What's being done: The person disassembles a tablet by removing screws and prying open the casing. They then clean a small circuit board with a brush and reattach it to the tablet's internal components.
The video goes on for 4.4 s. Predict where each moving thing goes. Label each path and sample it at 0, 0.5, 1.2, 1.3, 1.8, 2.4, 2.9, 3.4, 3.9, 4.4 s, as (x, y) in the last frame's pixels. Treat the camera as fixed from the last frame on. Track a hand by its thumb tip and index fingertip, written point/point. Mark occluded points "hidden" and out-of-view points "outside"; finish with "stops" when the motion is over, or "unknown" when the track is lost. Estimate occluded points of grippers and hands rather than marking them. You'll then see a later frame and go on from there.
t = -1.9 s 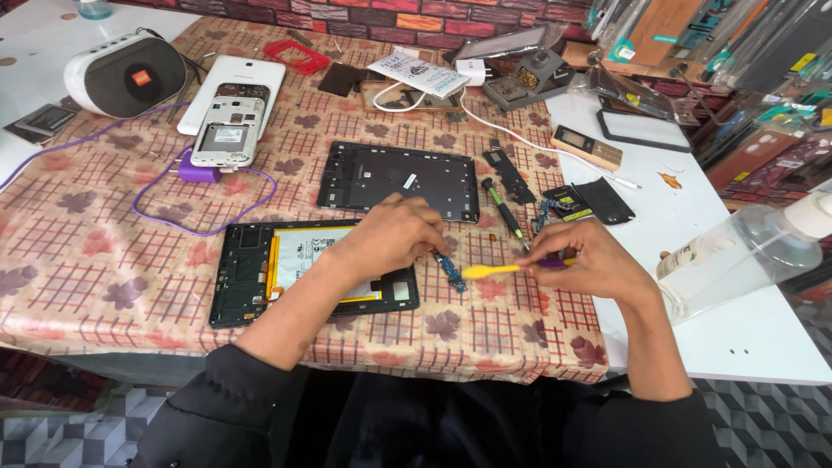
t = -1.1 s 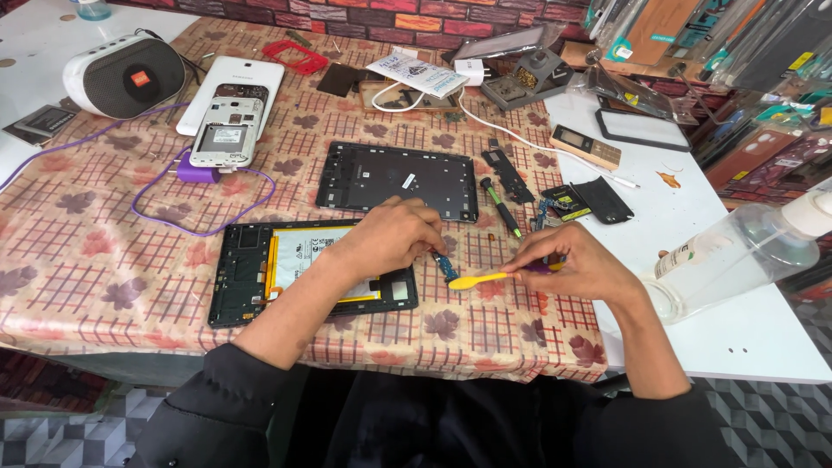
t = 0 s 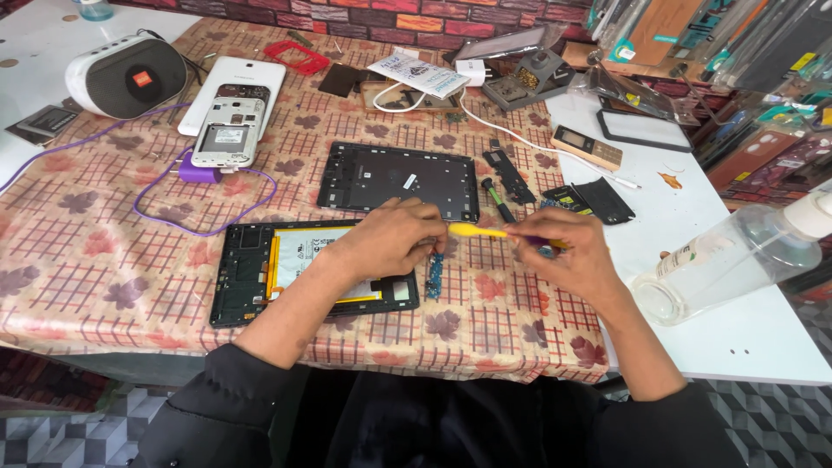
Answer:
yellow and purple toothbrush: (528, 239) (538, 228) (540, 225) (540, 225) (526, 242) (519, 260) (518, 257) (520, 258) (518, 266) (517, 270)
small blue circuit board: (434, 276) (436, 276) (441, 247) (446, 262) stops
left hand: (430, 252)/(438, 249) (436, 278)/(443, 253) (436, 255)/(449, 232) (432, 264)/(450, 240) (435, 292)/(447, 214) (433, 292)/(451, 214) (437, 291)/(452, 214) (429, 295)/(457, 216) (415, 268)/(456, 221) (419, 265)/(450, 234)
right hand: (519, 241)/(508, 229) (526, 228)/(522, 215) (529, 225)/(524, 210) (527, 227)/(522, 211) (514, 248)/(504, 232) (508, 271)/(492, 257) (508, 267)/(496, 254) (510, 268)/(497, 253) (505, 279)/(491, 264) (509, 286)/(497, 272)

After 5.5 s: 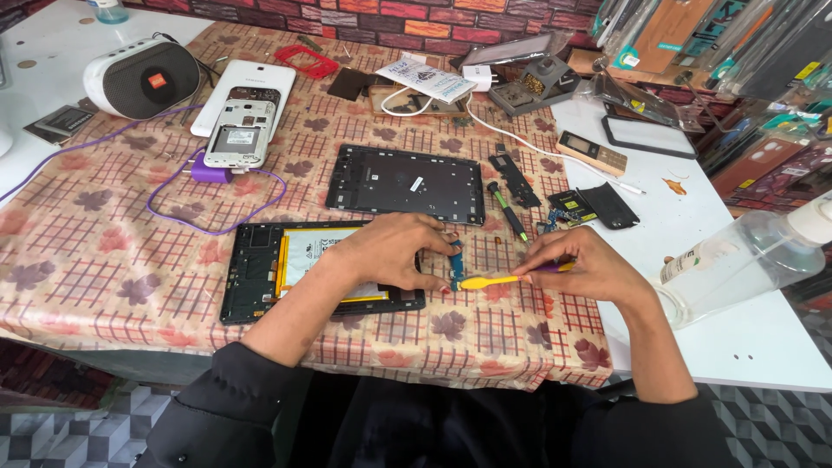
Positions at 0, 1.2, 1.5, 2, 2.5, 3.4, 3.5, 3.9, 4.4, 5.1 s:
yellow and purple toothbrush: (537, 272) (532, 263) (536, 255) (526, 258) (522, 270) (527, 244) (527, 242) (525, 241) (526, 242) (519, 249)
small blue circuit board: (456, 265) (450, 261) (451, 265) (454, 266) (456, 259) (449, 251) (450, 249) (444, 246) (443, 248) (437, 250)
left hand: (438, 293)/(452, 251) (436, 296)/(461, 229) (432, 296)/(461, 221) (439, 301)/(468, 206) (440, 299)/(469, 208) (440, 290)/(478, 202) (435, 285)/(476, 200) (431, 278)/(479, 187) (427, 285)/(473, 173) (432, 279)/(467, 172)
right hand: (527, 286)/(515, 274) (524, 269)/(509, 259) (528, 258)/(514, 247) (516, 265)/(500, 254) (518, 280)/(496, 270) (518, 248)/(505, 236) (519, 245)/(507, 232) (518, 244)/(506, 230) (515, 245)/(504, 230) (510, 255)/(497, 240)

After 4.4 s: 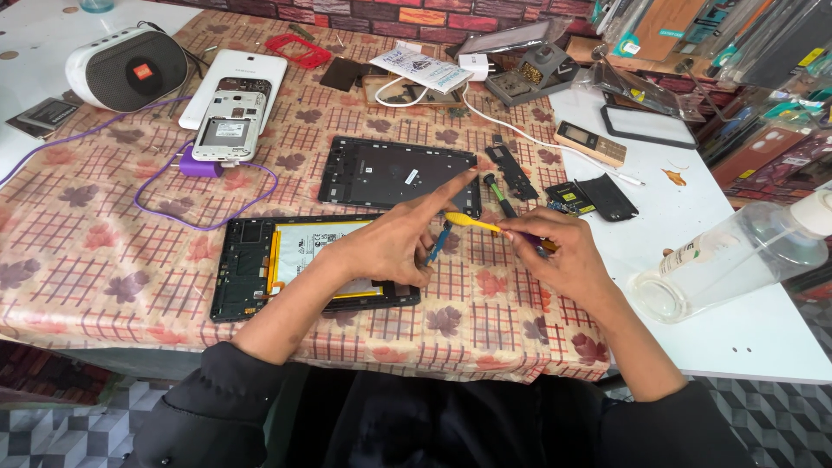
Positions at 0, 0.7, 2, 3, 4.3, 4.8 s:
yellow and purple toothbrush: (524, 235) (517, 242) (511, 255) (511, 253) (518, 234) (540, 220)
left hand: (424, 279)/(470, 166) (428, 273)/(463, 164) (436, 284)/(466, 173) (435, 291)/(466, 177) (445, 278)/(471, 174) (379, 173)/(333, 158)
right hand: (513, 238)/(502, 223) (508, 248)/(495, 233) (502, 261)/(487, 246) (506, 259)/(491, 247) (508, 234)/(497, 225) (522, 220)/(522, 200)

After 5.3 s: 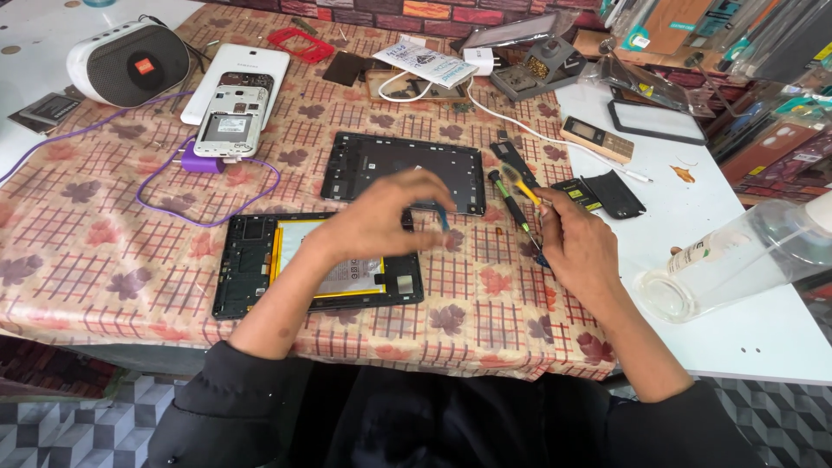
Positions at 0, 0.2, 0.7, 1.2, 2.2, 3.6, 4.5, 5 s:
yellow and purple toothbrush: (553, 213) (548, 220) (506, 281) (519, 263) (527, 258) (493, 241) (543, 225) (543, 225)
small blue circuit board: (442, 217) (451, 236) (451, 236) (485, 239) (488, 234) (451, 246) stops
opened tablet with exposed battery: (318, 261) (318, 261) (342, 269) (362, 277) (324, 275) (376, 283) stops
left hand: (444, 250)/(445, 214) (413, 283)/(447, 210) (398, 299)/(425, 219) (425, 362)/(457, 262) (352, 386)/(346, 356) (436, 241)/(447, 224) (433, 233)/(443, 216) (433, 233)/(439, 217)
right hand: (547, 211)/(540, 193) (536, 217)/(535, 190) (479, 288)/(459, 261) (498, 268)/(495, 231) (515, 261)/(494, 231) (466, 261)/(458, 232) (466, 276)/(453, 234) (466, 282)/(450, 233)

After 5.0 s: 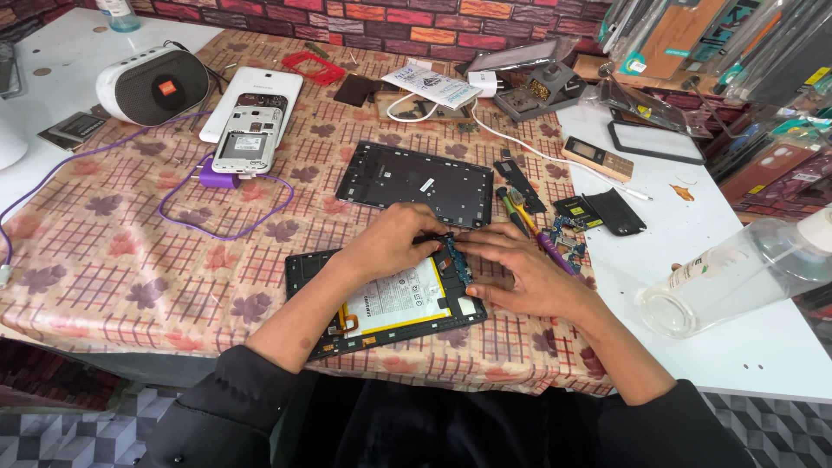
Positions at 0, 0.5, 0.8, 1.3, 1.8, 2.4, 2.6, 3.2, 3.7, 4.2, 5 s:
left hand: (438, 248)/(444, 232) (443, 251)/(456, 234) (442, 250)/(456, 238) (435, 243)/(447, 229) (436, 242)/(448, 231) (439, 245)/(449, 237) (436, 248)/(445, 243) (436, 250)/(448, 246) (441, 251)/(446, 243) (459, 283)/(462, 266) (440, 277)/(451, 274)
right hand: (470, 297)/(455, 247) (474, 287)/(461, 254) (483, 264)/(474, 250) (486, 255)/(483, 244) (473, 273)/(473, 262) (476, 296)/(468, 285) (477, 297)/(469, 284) (470, 295)/(471, 288) (483, 277)/(469, 270) (497, 253)/(492, 243) (493, 281)/(471, 276)

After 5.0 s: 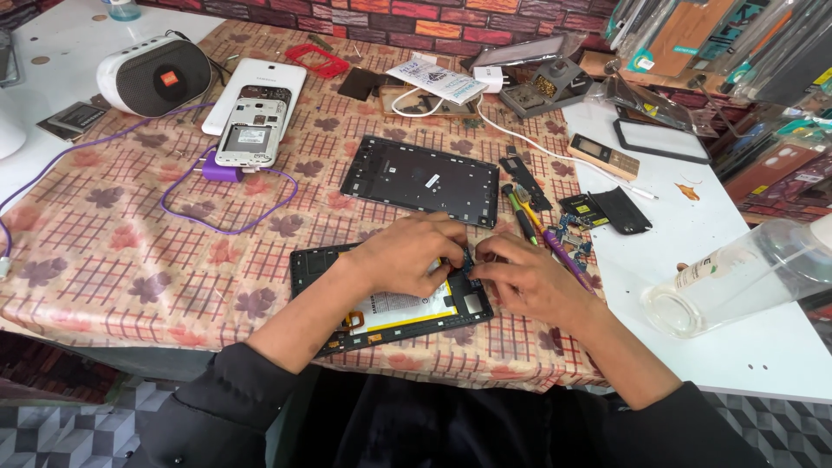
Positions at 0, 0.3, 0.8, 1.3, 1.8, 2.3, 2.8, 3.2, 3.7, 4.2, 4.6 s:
left hand: (442, 274)/(453, 271) (441, 280)/(451, 276) (445, 290)/(450, 283) (437, 286)/(444, 279) (439, 280)/(438, 276) (445, 280)/(447, 276) (440, 266)/(451, 265) (441, 265)/(449, 258) (439, 265)/(446, 262) (429, 270)/(442, 265) (438, 274)/(453, 268)
right hand: (495, 278)/(474, 273) (494, 295)/(477, 284) (500, 295)/(481, 285) (496, 284)/(476, 281) (491, 282)/(473, 279) (491, 296)/(476, 283) (474, 280)/(473, 267) (470, 282)/(468, 272) (473, 281)/(467, 273) (484, 280)/(472, 274) (491, 261)/(470, 259)

